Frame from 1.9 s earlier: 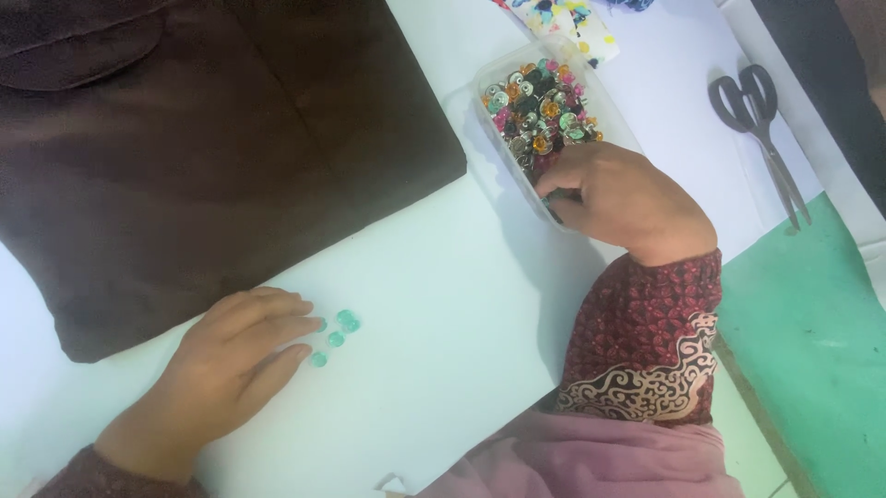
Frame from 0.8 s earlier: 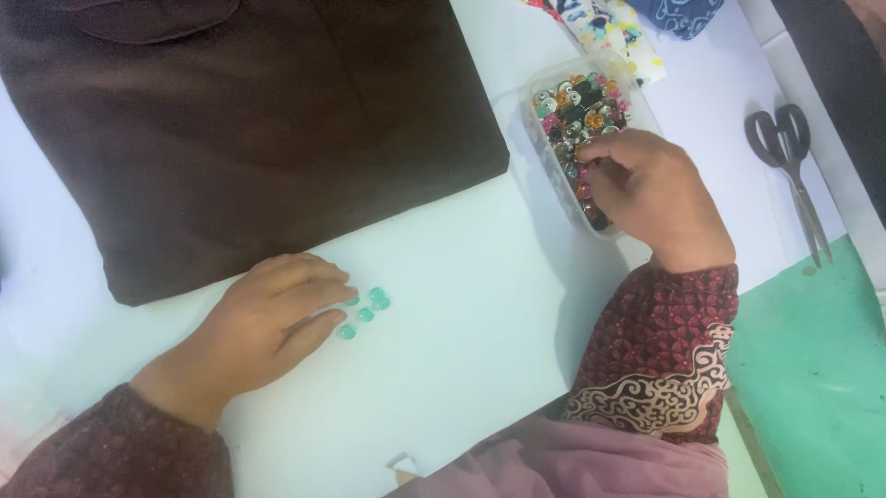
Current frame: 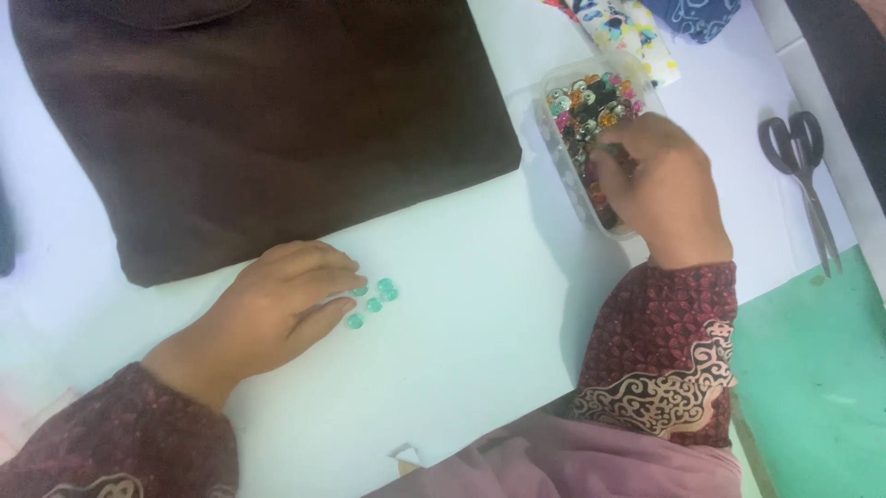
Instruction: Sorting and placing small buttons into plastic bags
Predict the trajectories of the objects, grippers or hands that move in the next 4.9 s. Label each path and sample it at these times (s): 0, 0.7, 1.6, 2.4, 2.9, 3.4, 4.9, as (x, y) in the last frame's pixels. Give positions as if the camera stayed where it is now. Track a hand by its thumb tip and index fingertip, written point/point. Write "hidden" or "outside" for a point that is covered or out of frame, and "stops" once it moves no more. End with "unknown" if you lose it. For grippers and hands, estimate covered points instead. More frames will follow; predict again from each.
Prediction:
left hand: (349, 304)/(362, 285) (331, 281)/(344, 278) (344, 296)/(356, 285) (347, 296)/(360, 284) (350, 308)/(358, 285) (351, 310)/(361, 289) (349, 307)/(358, 264)
right hand: (607, 154)/(598, 152) (349, 259)/(346, 252) (370, 276)/(372, 266) (370, 280)/(375, 274) (358, 291)/(371, 277) (358, 293)/(368, 281) (375, 285)/(370, 270)

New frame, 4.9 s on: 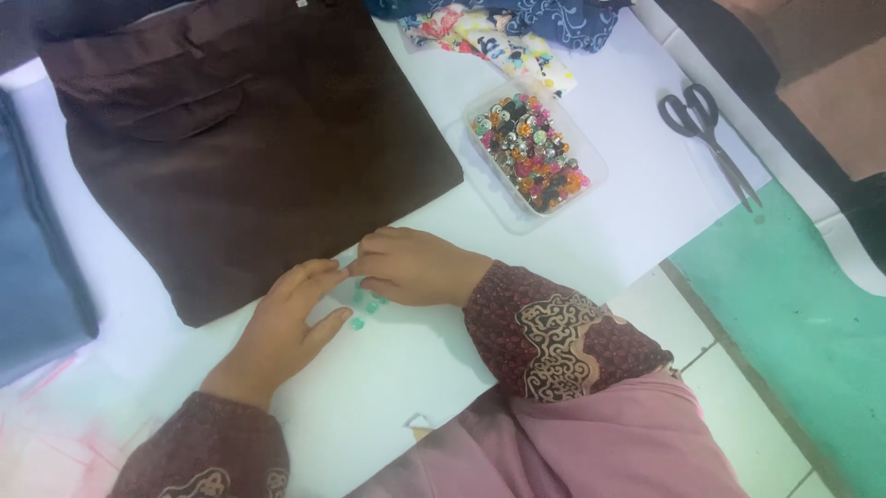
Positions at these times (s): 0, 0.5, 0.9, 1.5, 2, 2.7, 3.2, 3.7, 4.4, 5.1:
right hand: (360, 285)/(356, 277) (519, 147)/(495, 137) (511, 136)/(487, 126) (556, 123)/(531, 119) (519, 118)/(511, 107) (511, 126)/(497, 134) (506, 134)/(490, 134) (500, 128)/(488, 114) (383, 268)/(373, 267) (386, 274)/(372, 266)

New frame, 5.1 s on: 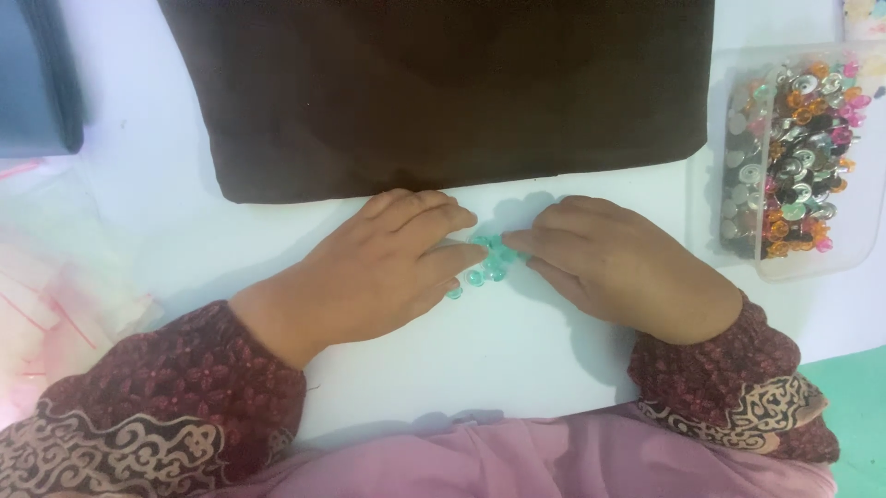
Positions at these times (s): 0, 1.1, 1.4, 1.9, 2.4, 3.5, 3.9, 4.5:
left hand: (446, 271)/(473, 255) (436, 270)/(482, 252) (435, 263)/(465, 256) (439, 270)/(467, 252) (440, 269)/(456, 261) (567, 300)/(586, 264) (416, 250)/(434, 236) (419, 257)/(428, 251)
right hand: (524, 261)/(510, 240) (518, 287)/(506, 240) (518, 281)/(507, 239) (519, 288)/(503, 244) (520, 283)/(508, 241) (779, 107)/(769, 83) (534, 234)/(525, 230) (492, 258)/(487, 247)

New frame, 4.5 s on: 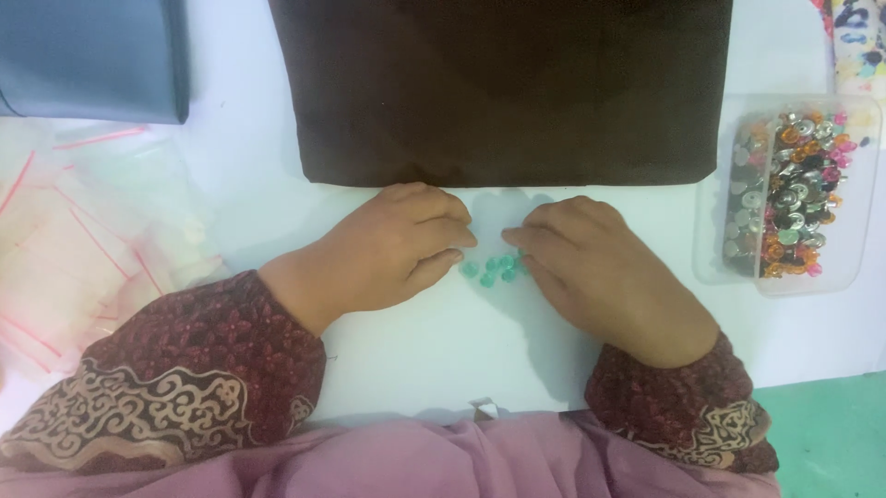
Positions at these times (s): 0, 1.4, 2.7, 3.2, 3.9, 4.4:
left hand: (463, 249)/(469, 245) (464, 259)/(471, 246) (287, 483)/(286, 472) (294, 450)/(313, 408) (262, 493)/(279, 431) (230, 410)/(174, 363)
right hand: (525, 257)/(519, 248) (527, 281)/(520, 257) (373, 441)/(344, 410) (409, 457)/(302, 413) (239, 459)/(188, 423) (66, 303)/(55, 309)

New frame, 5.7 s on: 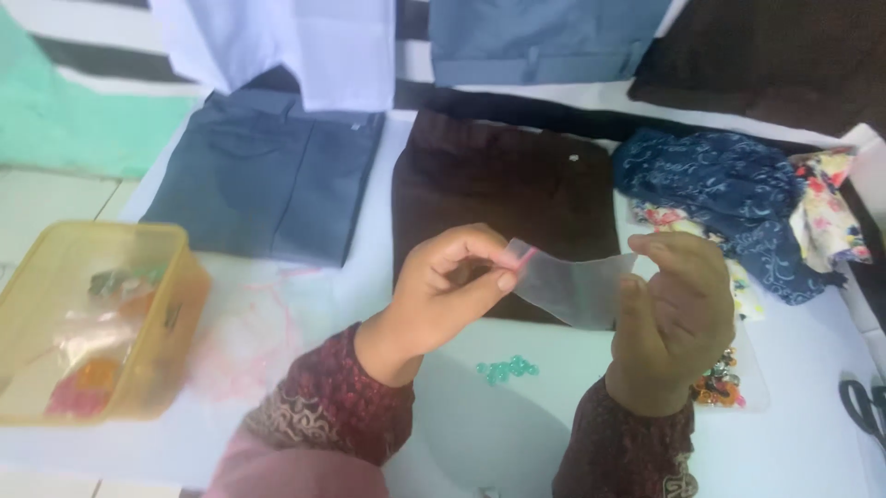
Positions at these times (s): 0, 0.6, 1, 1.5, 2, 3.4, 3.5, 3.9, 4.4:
small clear zip bag: (574, 286) (551, 279) (557, 297) (553, 267) (535, 250) (538, 228) (537, 234) (549, 253) (543, 271)
left hand: (512, 275)/(512, 271) (538, 281)/(537, 260) (522, 286)/(533, 287) (523, 269)/(519, 271) (540, 272)/(513, 295) (528, 255)/(515, 266) (522, 258)/(515, 273) (540, 283)/(549, 252) (559, 262)/(568, 241)
right hand: (633, 264)/(643, 251) (563, 275)/(558, 278) (578, 293)/(573, 297) (582, 284)/(569, 277) (566, 273)/(561, 266) (565, 251)/(556, 253) (567, 253)/(560, 252) (570, 251)/(568, 261) (559, 261)/(558, 268)

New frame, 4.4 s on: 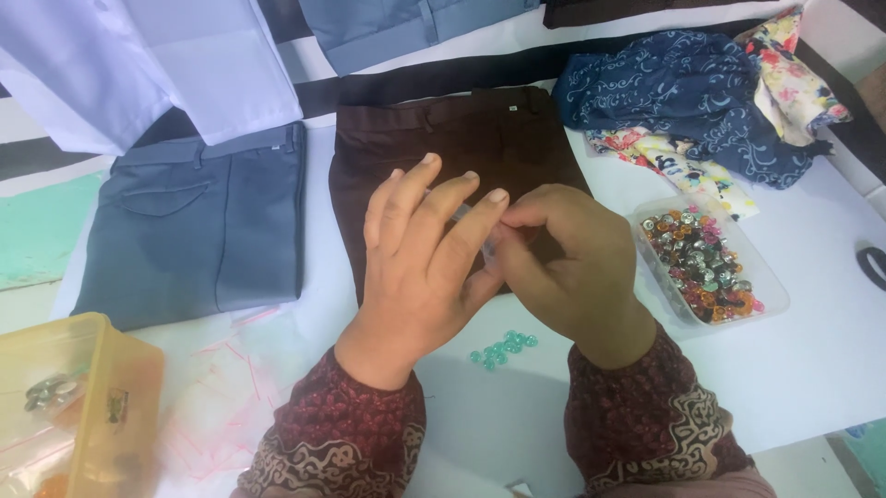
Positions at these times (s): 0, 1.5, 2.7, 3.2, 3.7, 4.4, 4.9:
small clear zip bag: (485, 242) (459, 334) (415, 284) (433, 297) (465, 336) (418, 289) (429, 299)
left hand: (503, 225)/(499, 197) (469, 350)/(471, 297) (433, 306)/(408, 251) (454, 323)/(428, 262) (487, 352)/(481, 302) (440, 304)/(409, 255) (453, 315)/(426, 264)
right hand: (500, 224)/(500, 232) (522, 337)/(520, 334) (514, 349)/(516, 338) (519, 336)/(519, 339) (492, 342)/(495, 341) (509, 348)/(504, 346) (504, 326)/(510, 326)

